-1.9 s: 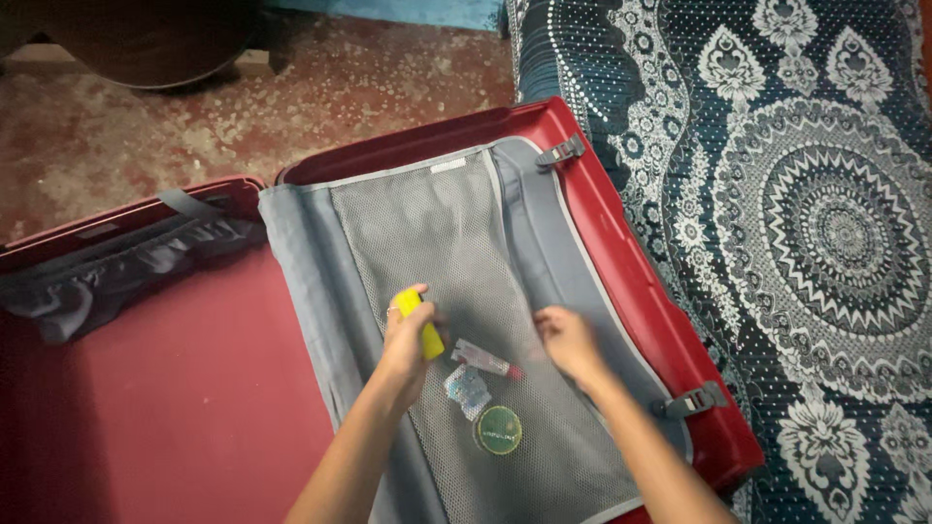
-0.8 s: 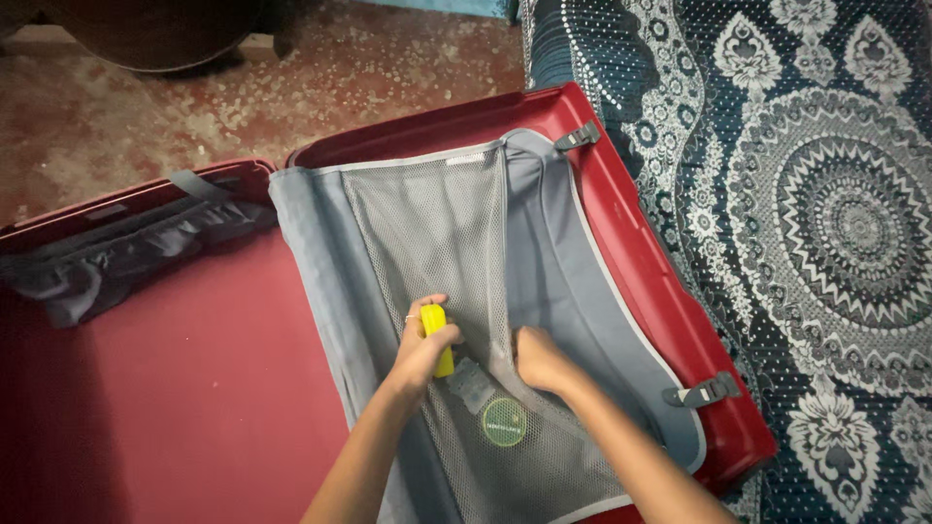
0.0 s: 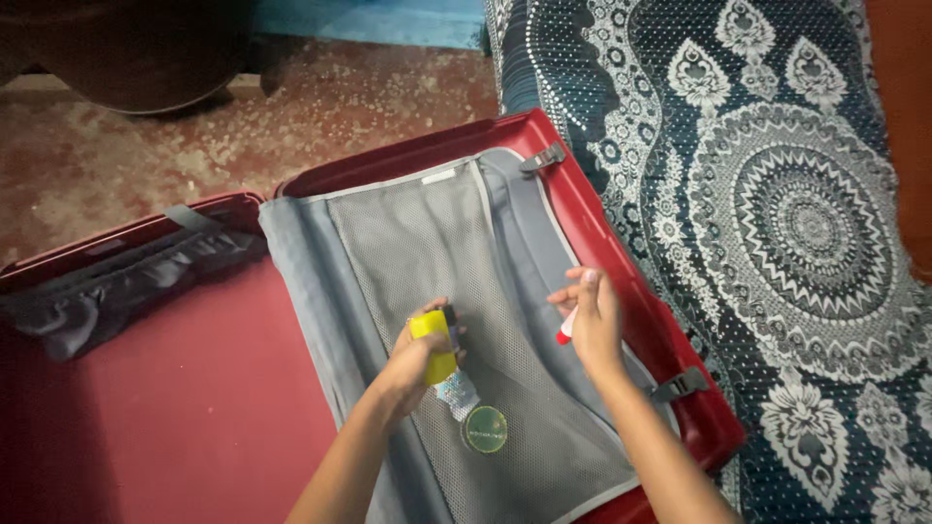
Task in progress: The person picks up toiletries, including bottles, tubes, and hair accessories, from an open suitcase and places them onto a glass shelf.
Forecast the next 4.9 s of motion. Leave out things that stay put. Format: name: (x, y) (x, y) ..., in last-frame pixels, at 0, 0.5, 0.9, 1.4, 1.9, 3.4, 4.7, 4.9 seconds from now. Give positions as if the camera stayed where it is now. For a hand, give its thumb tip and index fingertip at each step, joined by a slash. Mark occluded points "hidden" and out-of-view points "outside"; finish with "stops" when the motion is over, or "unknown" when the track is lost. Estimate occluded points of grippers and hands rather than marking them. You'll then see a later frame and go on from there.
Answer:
yellow plastic case: (433, 345) (440, 362) (439, 350) (365, 349) (622, 129) hidden hidden hidden
purple nail polish with black cap: (451, 323) (476, 338) (486, 311) (651, 203) outside hidden hidden hidden
white tube with red cap: (569, 323) (552, 340) (514, 301) outside outside hidden hidden hidden
left hand: (449, 339)/(445, 302) (448, 363)/(479, 310) (440, 351)/(473, 290) (240, 187)/(492, 192) outside unknown
right hand: (592, 274)/(570, 276) (568, 305)/(554, 303) (477, 328)/(470, 313) (717, 224)/(636, 188) unknown

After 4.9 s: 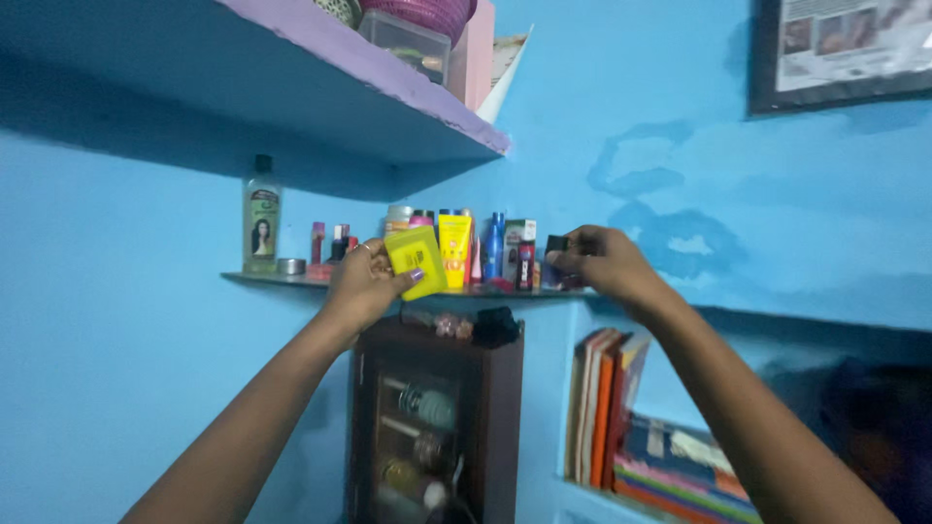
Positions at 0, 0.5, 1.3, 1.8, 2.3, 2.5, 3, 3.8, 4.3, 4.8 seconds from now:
yellow plastic case: (415, 263) (444, 257) (452, 268) (451, 269) (465, 253) (495, 251) (498, 248) (458, 250) stops
purple nail polish with black cap: (555, 262) (493, 270) (492, 279) stops
pink tube with white top: hidden hidden hidden (508, 247) (516, 233) (515, 214) (516, 207) (506, 261) stops
left hand: (419, 273)/(411, 250) (444, 267)/(438, 252) (452, 277)/(443, 267) (451, 278)/(444, 266) (469, 258)/(465, 254) (499, 257)/(496, 248) (500, 257)/(499, 239) (466, 257)/(461, 247) stops
right hand: (551, 257)/(561, 262) (491, 267)/(502, 254) (506, 283)/(517, 280) (499, 246)/(513, 254) (507, 235)/(518, 232) (508, 227)/(512, 224) (515, 219)/(509, 218) (501, 255)/(509, 261) (504, 257)/(510, 260) (497, 260)/(506, 250)

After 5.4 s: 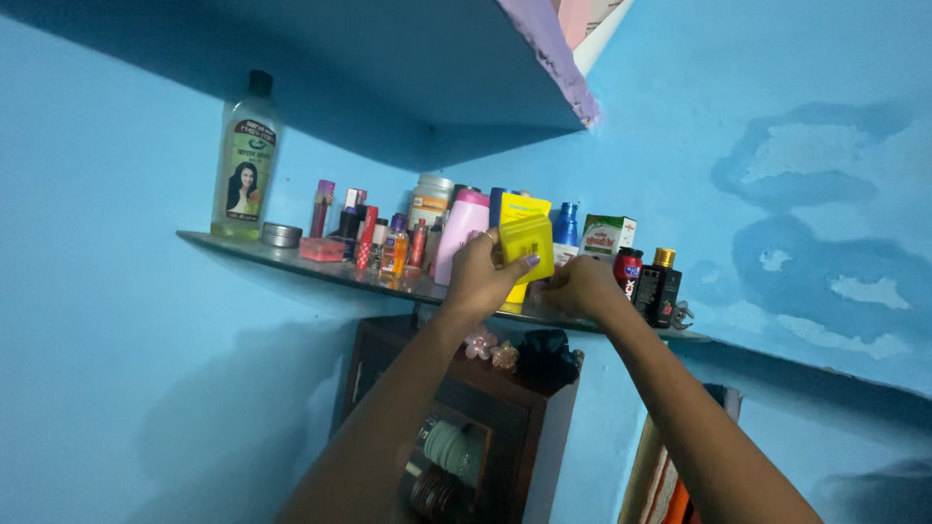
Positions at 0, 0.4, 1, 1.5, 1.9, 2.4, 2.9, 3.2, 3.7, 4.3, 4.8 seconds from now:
yellow plastic case: (527, 247) (551, 255) (439, 209) (320, 213) (291, 250) (297, 242) stops
small pink box: (322, 250) (322, 250) (322, 250) (309, 239) (247, 200) (286, 205) (306, 223) (292, 212) stops
small orange bottle with purple cap: (395, 247) (395, 247) (395, 247) (395, 247) (395, 247) (395, 247) (395, 247) (395, 247) (395, 247) (397, 237) (420, 233)
left hand: (534, 260)/(519, 246) (554, 263)/(527, 239) (361, 172)/(364, 176) (330, 247)/(290, 236) (275, 214)/(245, 200) (308, 222)/(285, 210) (329, 215)/(284, 184) (322, 206)/(282, 164) (228, 251)/(186, 192) (360, 237)/(359, 225) (410, 254)/(408, 249)
right hand: (541, 296)/(555, 295) (563, 289)/(565, 234) (444, 231)/(465, 205) (322, 220)/(357, 219) (300, 261)/(326, 244) (314, 241)/(327, 229) (372, 211)/(380, 207) (388, 205)/(395, 206) (396, 219)/(410, 210) (401, 222)/(421, 219) (424, 213)/(435, 197)

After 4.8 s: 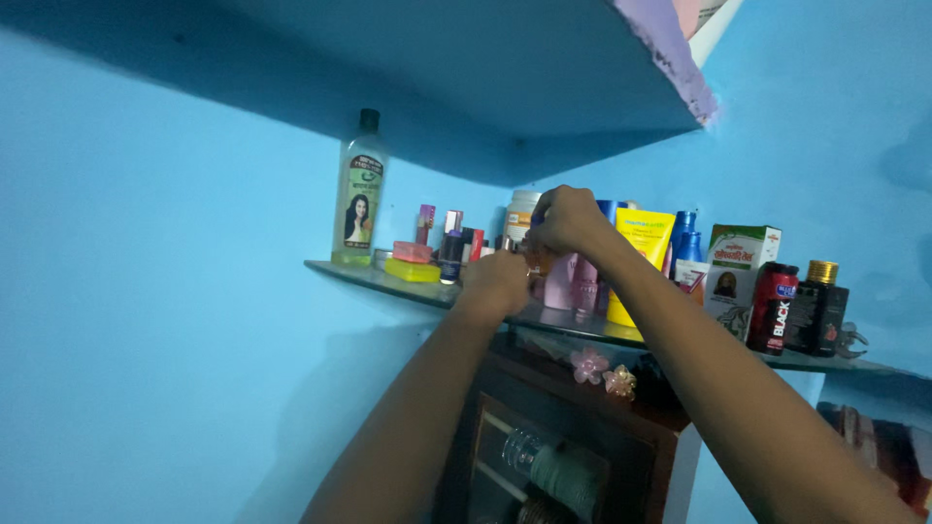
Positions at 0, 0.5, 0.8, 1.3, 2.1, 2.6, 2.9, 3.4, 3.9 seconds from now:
small orange bottle with purple cap: (534, 268) (530, 284) (526, 293) (526, 293) hidden hidden hidden hidden hidden
small nail polish with silver cap: (502, 253) (506, 256) (502, 255) (487, 297) hidden hidden hidden hidden hidden
left hand: (517, 284)/(513, 278) (504, 277)/(503, 275) (504, 288)/(500, 273) (446, 231)/(464, 216) unknown
right hand: (529, 241)/(539, 223) (535, 260)/(527, 250) (543, 236)/(536, 226) (662, 172)/(655, 160) unknown

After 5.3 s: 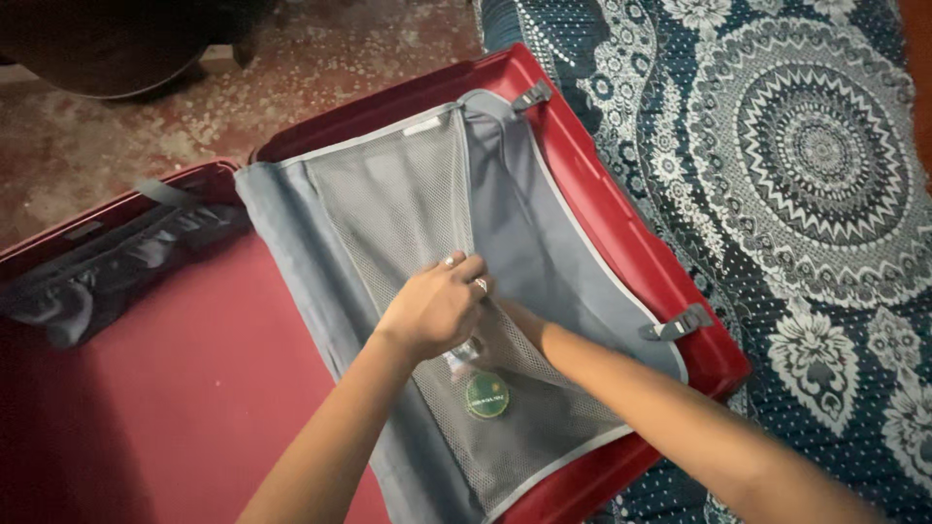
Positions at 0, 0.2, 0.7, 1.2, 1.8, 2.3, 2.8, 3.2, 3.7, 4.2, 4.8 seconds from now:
white tube with red cap: hidden hidden hidden (482, 376) (486, 391) (515, 311) (504, 454) outside outside hidden hidden
blue and white sachet: (465, 354) (465, 359) (487, 366) (464, 364) (465, 383) (485, 266) (475, 328) (545, 403) (763, 378) hidden hidden
round jar with green lid: (486, 394) (486, 394) (486, 394) (455, 408) (457, 412) (459, 263) (413, 313) (327, 469) (456, 429) hidden hidden
left hand: (476, 310)/(484, 292) (474, 312)/(482, 295) (477, 319)/(479, 290) (470, 303)/(483, 282) (439, 315)/(450, 293) (442, 317)/(445, 293) (426, 276)/(429, 258) (375, 366)/(390, 324) (472, 274)/(558, 270) unknown
right hand: (465, 354)/(452, 328) (460, 367)/(448, 328) (473, 359)/(463, 342) (469, 355)/(460, 338) (468, 367)/(463, 350) (461, 277)/(470, 269) (429, 326)/(424, 292) (580, 293)/(523, 312) (889, 323)/(701, 303) unknown

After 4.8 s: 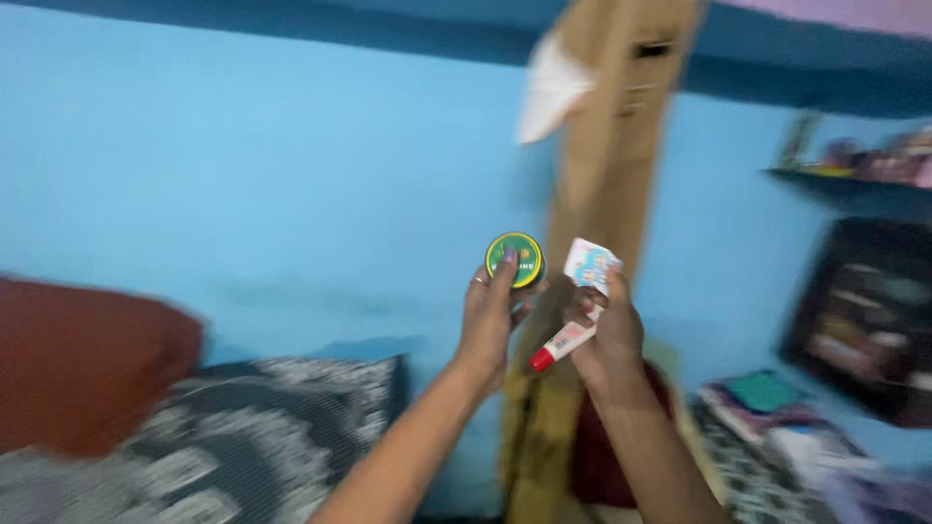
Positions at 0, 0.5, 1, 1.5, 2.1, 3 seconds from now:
white tube with red cap: (565, 339) (876, 302) (930, 263) outside outside outside
blue and white sachet: (591, 268) outside outside outside outside outside
round jar with green lid: (514, 261) (829, 241) (909, 197) outside outside hidden
left hand: (510, 253)/(525, 261) (804, 232)/(834, 239) (893, 183)/(913, 200) outside outside (912, 152)/outside
right hand: (616, 265)/(596, 272) outside outside outside outside outside

